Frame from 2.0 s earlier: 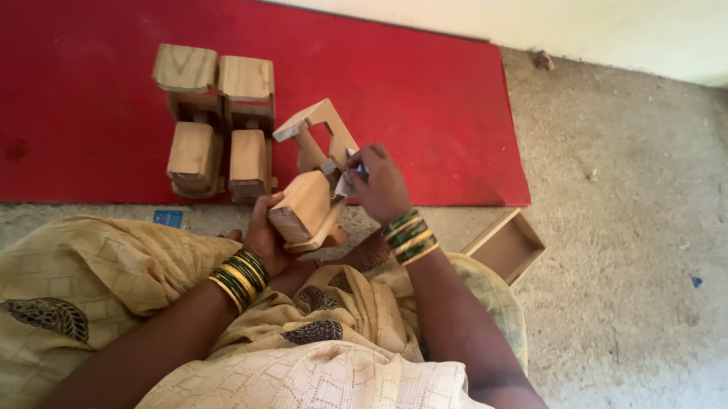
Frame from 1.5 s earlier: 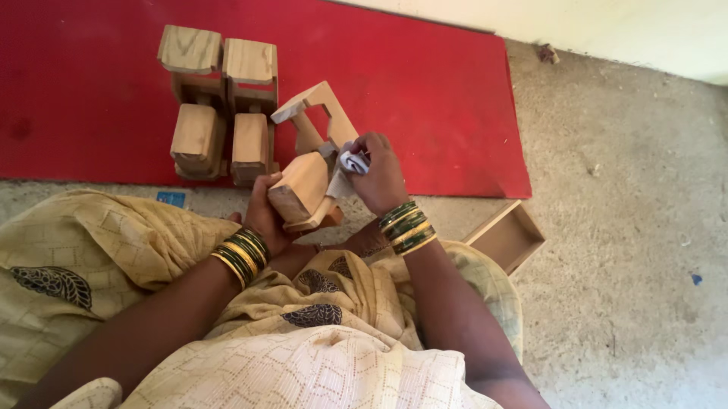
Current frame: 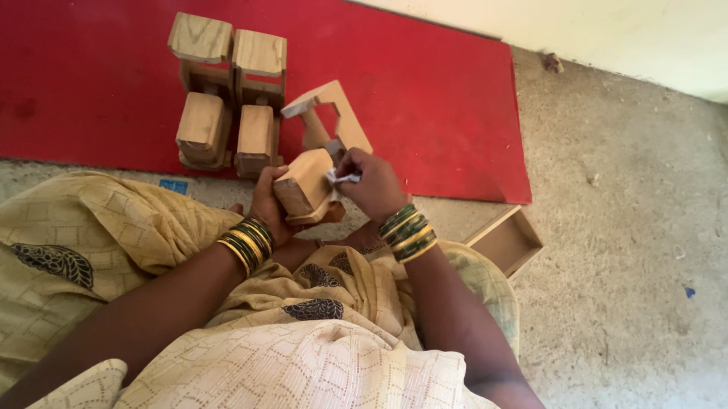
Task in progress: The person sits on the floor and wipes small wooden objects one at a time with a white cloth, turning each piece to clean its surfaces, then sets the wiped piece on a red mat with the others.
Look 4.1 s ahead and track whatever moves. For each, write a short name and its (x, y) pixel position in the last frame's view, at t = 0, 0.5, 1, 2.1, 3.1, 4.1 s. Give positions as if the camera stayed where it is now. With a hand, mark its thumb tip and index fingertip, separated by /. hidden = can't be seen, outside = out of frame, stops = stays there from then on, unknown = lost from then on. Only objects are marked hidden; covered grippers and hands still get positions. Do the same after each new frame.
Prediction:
wooden toy tractor: (321, 159) (325, 165) (340, 170) (354, 183) (340, 170) (336, 171)
white cloth: (340, 178) (344, 183) (400, 162) (407, 135) (388, 163) (345, 150)
left hand: (282, 165)/(316, 168) (292, 169)/(319, 176) (296, 174)/(323, 183) (311, 188)/(332, 201) (298, 174)/(329, 183) (313, 187)/(330, 198)
right hand: (338, 185)/(340, 176) (337, 191)/(338, 181) (405, 160)/(406, 153) (410, 132)/(411, 120) (385, 164)/(391, 158) (354, 176)/(339, 152)

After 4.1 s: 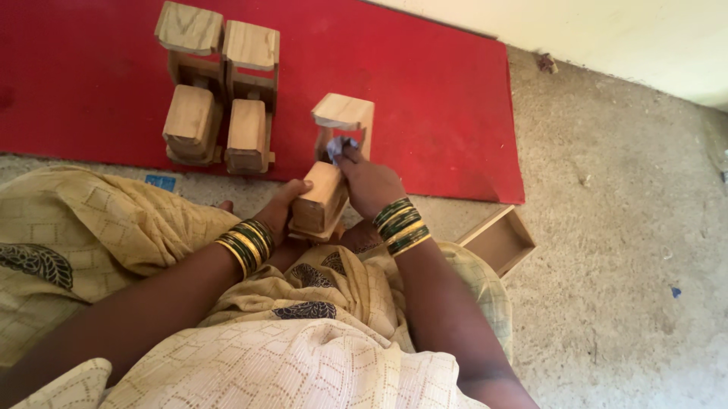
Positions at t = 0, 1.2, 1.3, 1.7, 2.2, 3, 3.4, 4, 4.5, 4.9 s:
wooden toy tractor: (330, 168) (329, 166) (327, 164) (324, 164) (323, 163) (321, 162) (319, 159) (322, 161) (322, 162) (327, 151)
white cloth: (339, 148) (325, 151) (331, 152) (329, 151) (332, 160) (334, 162) (334, 160) hidden hidden hidden
left hand: (306, 184)/(323, 196) (314, 187)/(303, 167) (314, 187)/(304, 166) (310, 181)/(303, 168) (309, 180)/(305, 170) (307, 178)/(306, 167) (305, 176)/(309, 166) (311, 177)/(310, 165) (308, 177)/(305, 167) (294, 161)/(311, 172)
right hand: (348, 174)/(333, 149) (339, 177)/(326, 152) (341, 176)/(331, 156) (339, 170)/(332, 155) (341, 185)/(335, 173) (342, 195)/(333, 180) (341, 190)/(335, 179) (335, 189)/(328, 179) (331, 186)/(324, 187) (333, 170)/(324, 170)

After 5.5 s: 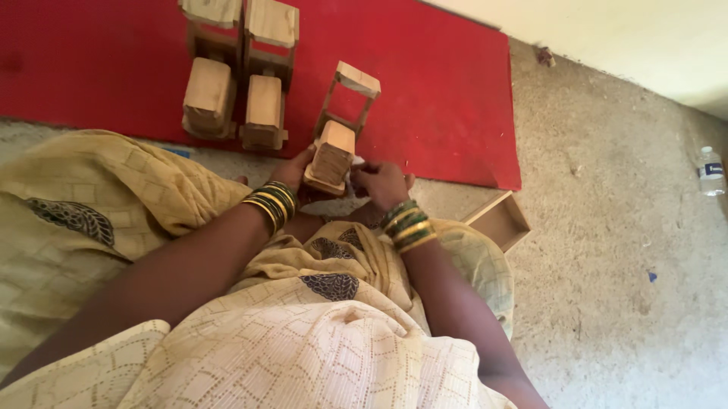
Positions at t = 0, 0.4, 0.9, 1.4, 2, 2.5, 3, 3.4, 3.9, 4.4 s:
wooden toy tractor: (340, 130) (341, 130) (348, 127) (348, 131) (354, 141) (367, 164) (370, 170) (359, 164) (356, 161) (352, 155)
white cloth: (356, 167) (327, 177) (358, 174) (336, 189) (323, 158) (336, 154) (341, 183) (339, 175) (333, 163) (367, 167)
left hand: (315, 137)/(337, 149) (319, 136)/(340, 148) (326, 144)/(348, 158) (312, 144)/(333, 162) (310, 164)/(325, 171) (311, 170)/(326, 178) (316, 173)/(327, 181) (312, 165)/(331, 170) (304, 164)/(326, 177) (302, 166)/(323, 175)
right hand: (353, 172)/(350, 169) (320, 213)/(312, 191) (364, 194)/(361, 186) (357, 198)/(361, 193) (322, 172)/(326, 160) (336, 171)/(339, 163) (341, 173)/(335, 162) (339, 156)/(338, 164) (337, 142)/(340, 151) (383, 157)/(385, 153)

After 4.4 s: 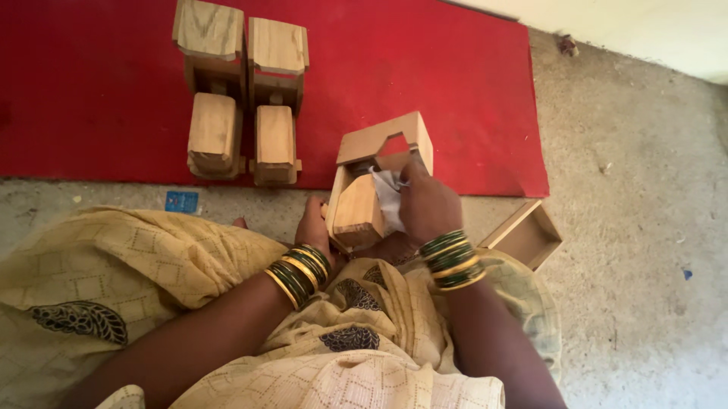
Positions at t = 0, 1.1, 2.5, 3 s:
wooden toy tractor: (371, 180) (370, 175) (358, 157) (363, 161)
white cloth: (389, 195) (351, 171) (337, 175) (323, 210)
left hand: (318, 196)/(341, 202) (321, 198)/(343, 202) (317, 181)/(346, 181) (317, 181)/(345, 190)
right hand: (406, 184)/(408, 178) (371, 161)/(350, 173) (357, 199)/(348, 192) (357, 229)/(322, 227)

